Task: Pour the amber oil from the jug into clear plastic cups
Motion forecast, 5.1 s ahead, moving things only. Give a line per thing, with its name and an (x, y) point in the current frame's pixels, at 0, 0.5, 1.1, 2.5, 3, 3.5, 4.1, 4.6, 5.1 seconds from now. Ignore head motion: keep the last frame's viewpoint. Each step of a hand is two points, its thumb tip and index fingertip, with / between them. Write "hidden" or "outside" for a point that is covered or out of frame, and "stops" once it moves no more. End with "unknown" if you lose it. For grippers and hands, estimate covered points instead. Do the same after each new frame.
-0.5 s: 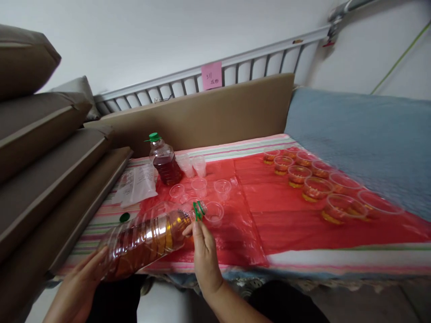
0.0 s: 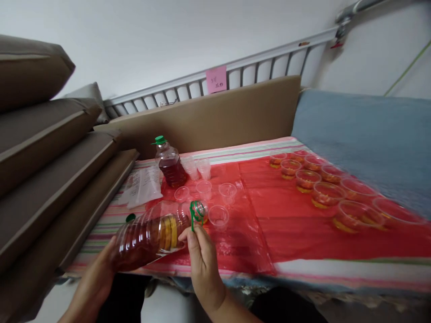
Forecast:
open clear oil jug with green handle: (154, 236) (134, 229) (129, 234) hidden hidden hidden (139, 232) (158, 227) (152, 232)
clear plastic cup: (201, 213) (201, 213) (201, 213) (255, 183) (256, 162) (254, 165) stops
right hand: (193, 230)/(182, 241) (142, 233)/(136, 245) (151, 218)/(150, 213) (248, 181)/(254, 170) (252, 160)/(261, 152) (226, 168)/(226, 164) (139, 232)/(142, 239) (188, 226)/(184, 240) (189, 231)/(182, 245)

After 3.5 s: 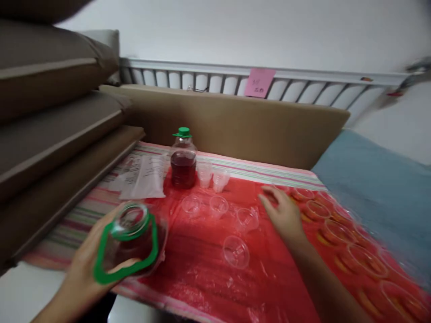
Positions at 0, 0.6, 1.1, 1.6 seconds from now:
open clear oil jug with green handle: hidden (140, 262) (183, 284) (174, 296)
right hand: (261, 195)/(261, 189) (154, 292)/(154, 300) (234, 300)/(220, 318) (230, 303)/(212, 320)

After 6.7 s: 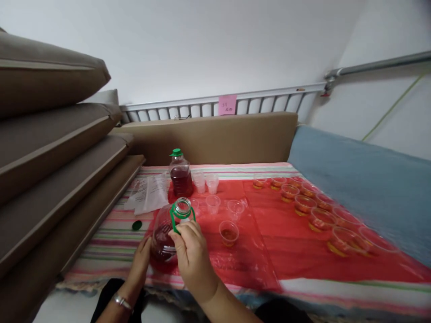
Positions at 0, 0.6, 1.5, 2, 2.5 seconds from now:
open clear oil jug with green handle: (169, 235) (156, 236) hidden hidden hidden
clear plastic cup: (229, 233) (229, 233) (271, 201) (267, 191) (264, 190)
left hand: (154, 232)/(154, 232) (160, 235)/(151, 209) unknown
right hand: (174, 233)/(170, 241) (213, 233)/(210, 227) (275, 206)/(272, 207) (266, 191)/(269, 190) (252, 202)/(250, 198)

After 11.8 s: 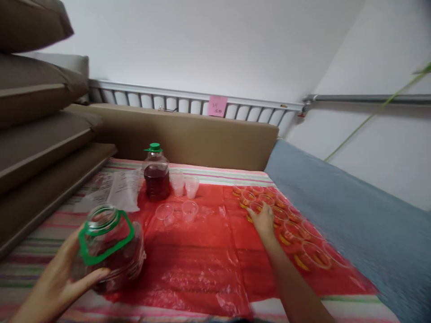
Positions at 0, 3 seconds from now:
open clear oil jug with green handle: (114, 251) (135, 273)
clear plastic cup: (255, 212) (270, 216)
right hand: (249, 205)/(261, 200) (176, 250)/(167, 263)

